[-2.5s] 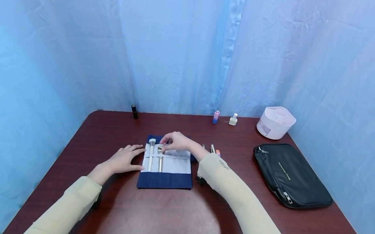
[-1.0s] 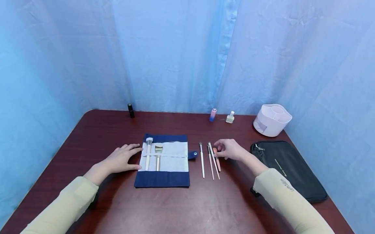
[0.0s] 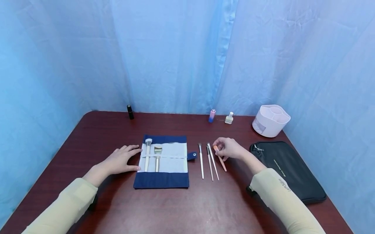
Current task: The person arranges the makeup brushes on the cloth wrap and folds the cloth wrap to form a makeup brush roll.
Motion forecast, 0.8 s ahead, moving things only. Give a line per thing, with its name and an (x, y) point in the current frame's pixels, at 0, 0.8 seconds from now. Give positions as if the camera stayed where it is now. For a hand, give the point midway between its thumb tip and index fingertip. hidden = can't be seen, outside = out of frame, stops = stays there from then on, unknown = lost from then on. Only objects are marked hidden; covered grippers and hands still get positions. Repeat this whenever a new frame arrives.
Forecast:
short pink brush with orange bristles: (221, 159) (198, 143)
right hand: (217, 149) (199, 132)

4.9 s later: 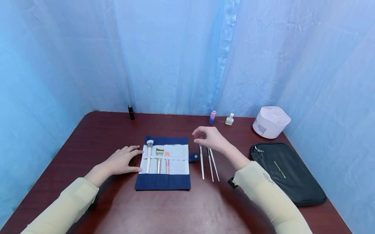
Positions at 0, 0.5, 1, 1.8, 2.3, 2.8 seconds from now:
slim cream brush with pale tip: (214, 163) (214, 163) (216, 162) (219, 158) (213, 151) hidden

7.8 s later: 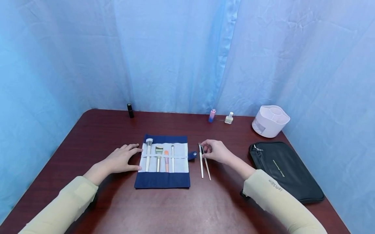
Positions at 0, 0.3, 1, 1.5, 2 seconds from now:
thin cream brush with dark tip: hidden (208, 163) (210, 161) (209, 153) (199, 139)

